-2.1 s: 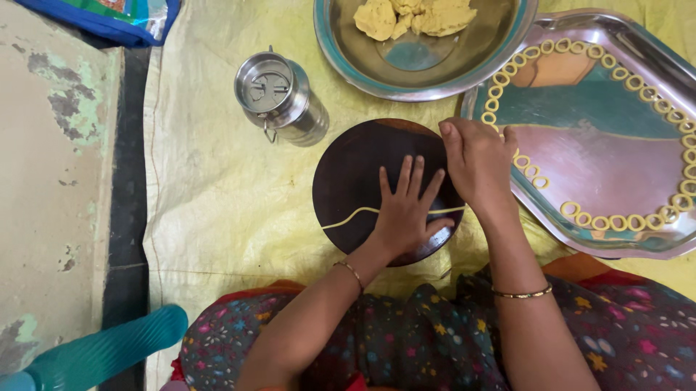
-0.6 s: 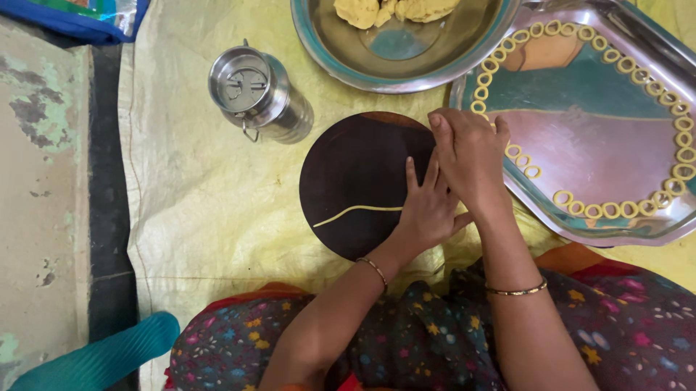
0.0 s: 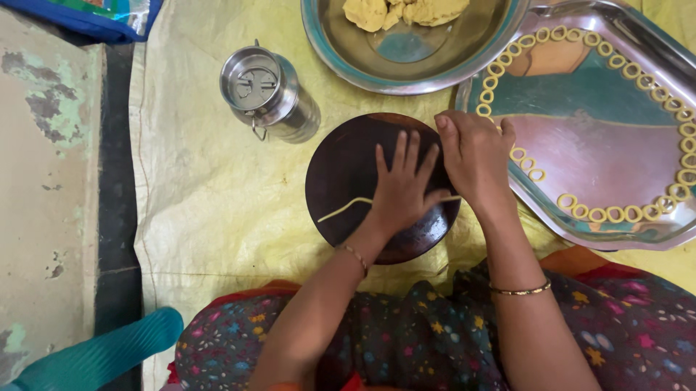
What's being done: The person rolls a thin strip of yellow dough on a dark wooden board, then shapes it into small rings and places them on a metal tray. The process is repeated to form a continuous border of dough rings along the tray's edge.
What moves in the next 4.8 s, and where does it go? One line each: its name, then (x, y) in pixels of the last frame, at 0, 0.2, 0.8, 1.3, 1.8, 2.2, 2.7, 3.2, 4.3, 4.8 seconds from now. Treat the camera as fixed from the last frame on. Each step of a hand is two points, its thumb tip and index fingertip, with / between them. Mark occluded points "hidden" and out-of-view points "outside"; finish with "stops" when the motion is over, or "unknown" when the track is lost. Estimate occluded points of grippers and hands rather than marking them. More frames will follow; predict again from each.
thin yellow dough strip: (389, 202) (391, 209) (387, 191) (379, 187) (387, 189) (385, 192) (388, 190) (387, 186) (388, 186) (376, 182)
left hand: (448, 194)/(433, 146) (453, 213)/(440, 163) (394, 182)/(383, 150) (311, 210)/(293, 194) (305, 198)/(293, 186) (308, 201)/(299, 189) (309, 200)/(300, 189) (311, 201)/(303, 188) (344, 200)/(339, 195) (410, 185)/(410, 177)
right hand: (443, 117)/(442, 118) (442, 118)/(441, 118) (441, 116)/(441, 116) (389, 174)/(405, 135) (374, 233)/(387, 192) (376, 241)/(390, 200) (353, 228)/(361, 186) (350, 222)/(355, 181) (450, 175)/(450, 169) (426, 175)/(425, 162)

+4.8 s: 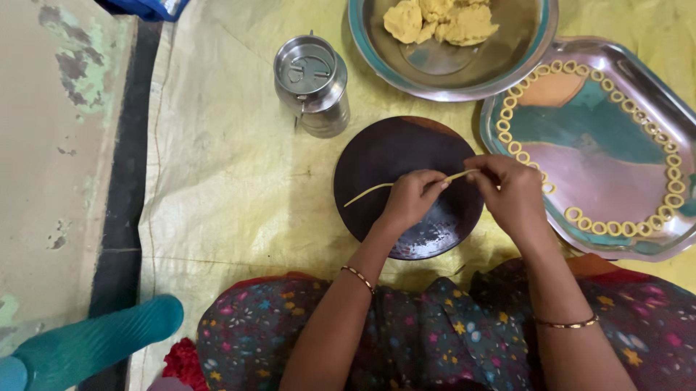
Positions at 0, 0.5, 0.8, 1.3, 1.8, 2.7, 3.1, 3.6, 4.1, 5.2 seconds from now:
thin yellow dough strip: (411, 181) (405, 180) (405, 182) (406, 184) (407, 187) (405, 190) (404, 191) (403, 196) stops
small yellow dough ring: hidden hidden hidden hidden (445, 183) (452, 179) (446, 183) (448, 189) (438, 179) (426, 172)
left hand: (443, 186)/(442, 180) (435, 172)/(440, 171) (442, 178)/(443, 174) (443, 182)/(445, 178) (439, 182)/(444, 184) (450, 182)/(451, 166) (444, 182)/(442, 178) (448, 190)/(446, 189) (433, 177)/(436, 179) (422, 172)/(429, 169)
right hand: (472, 174)/(472, 162) (459, 180)/(454, 170) (457, 182)/(461, 160) (454, 180)/(467, 162) (449, 188)/(444, 174) (459, 180)/(460, 158) (455, 188)/(456, 162) (455, 185)/(453, 165) (461, 174)/(466, 156) (457, 176)/(459, 159)

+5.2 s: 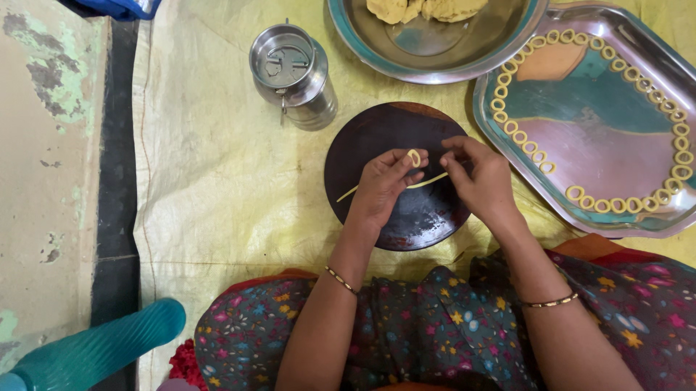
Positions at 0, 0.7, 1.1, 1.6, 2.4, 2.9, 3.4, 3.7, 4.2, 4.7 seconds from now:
small yellow dough ring: (413, 159) (405, 166) (410, 164) (407, 173) (396, 194) (428, 185) (452, 175) (538, 133) (547, 172) (547, 168)
left hand: (409, 159)/(417, 155) (400, 157)/(403, 162) (403, 158)/(416, 153) (397, 163)/(404, 165) (392, 177)/(396, 179) (393, 171)/(422, 172) (424, 187)/(424, 181) (404, 182)/(403, 179) (397, 179)/(396, 175) (395, 178)/(392, 170)
right hand: (445, 161)/(447, 144) (444, 162)/(445, 146) (442, 164)/(443, 148) (439, 172)/(441, 159) (457, 174)/(458, 164) (433, 180)/(439, 163) (456, 164)/(454, 154) (537, 132)/(542, 119) (551, 164)/(551, 163) (548, 163)/(552, 158)

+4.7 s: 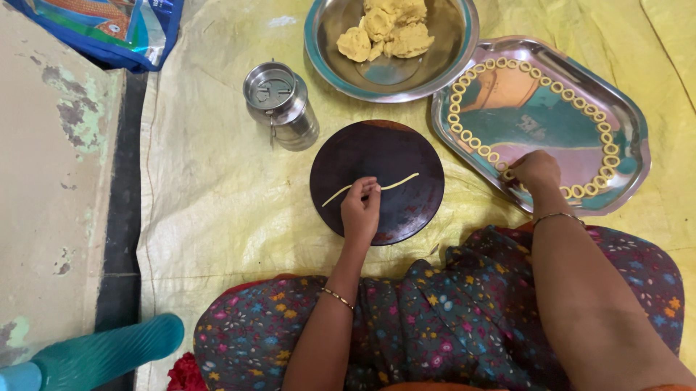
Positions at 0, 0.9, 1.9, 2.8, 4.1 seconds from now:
left hand: (377, 186)/(375, 179) (380, 182)/(379, 178) (388, 181)/(385, 174) (389, 184)/(389, 176) (391, 183)/(391, 177)
right hand: (511, 171)/(514, 167) (483, 179)/(494, 170) (510, 95)/(507, 81) (519, 92)/(516, 84) (525, 94)/(525, 87)

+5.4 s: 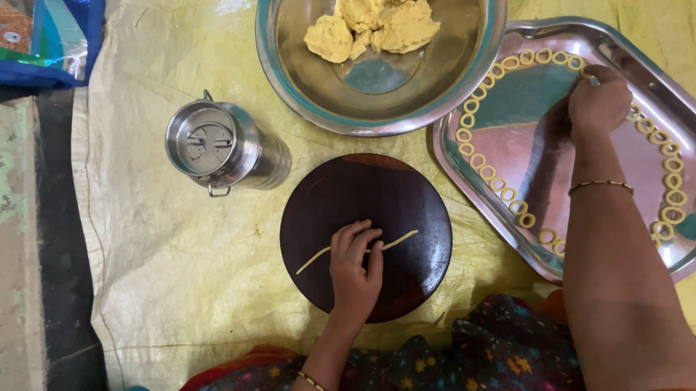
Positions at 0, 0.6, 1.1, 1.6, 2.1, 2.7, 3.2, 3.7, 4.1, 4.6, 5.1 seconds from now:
octagonal steel tray: (572, 152) (572, 152) (572, 152) (572, 152) (565, 148) (594, 156) (613, 174) (573, 242) (335, 246) (354, 243) (368, 222)
left hand: (379, 242)/(379, 234) (380, 244)/(380, 236) (382, 242)/(382, 235) (387, 245)/(387, 236) (500, 256)/(477, 231) (505, 241)/(478, 211) (556, 280)/(556, 262) (369, 312)/(385, 286) (223, 344)/(224, 309) (256, 349)/(257, 315) (288, 325)/(303, 297)
right hand: (587, 83)/(589, 71) (606, 96)/(613, 84) (603, 89)/(602, 79) (609, 90)/(623, 78) outside (687, 229)/(682, 226) outside outside (481, 233)/(479, 219) (495, 252)/(501, 232) (505, 230)/(501, 220)

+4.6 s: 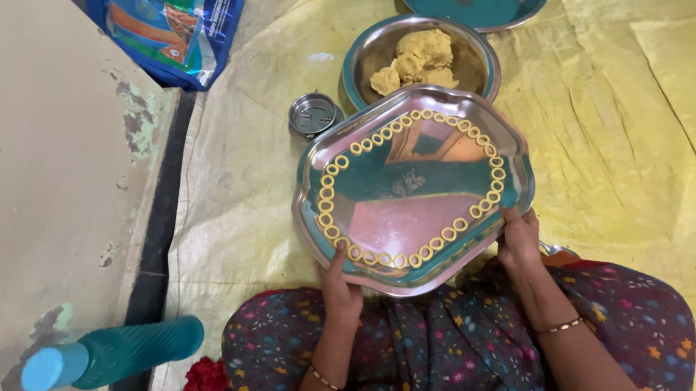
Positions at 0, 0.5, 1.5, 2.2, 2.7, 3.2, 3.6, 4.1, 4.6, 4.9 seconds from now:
octagonal steel tray: (412, 189) (419, 182) (423, 183) stops
small yellow dough ring: (448, 234) (448, 234) (448, 234) (448, 234) (448, 234) (448, 234) (448, 230) (455, 226) stops
left hand: (341, 246)/(335, 234) (357, 244)/(363, 234) (363, 244)/(369, 233) stops
right hand: (503, 208)/(506, 199) (508, 199)/(504, 197) (489, 217)/(474, 216) (479, 222)/(460, 223) (487, 221)/(469, 218) (487, 214)/(470, 212) (471, 236)/(447, 235) (469, 230)/(455, 228) stops

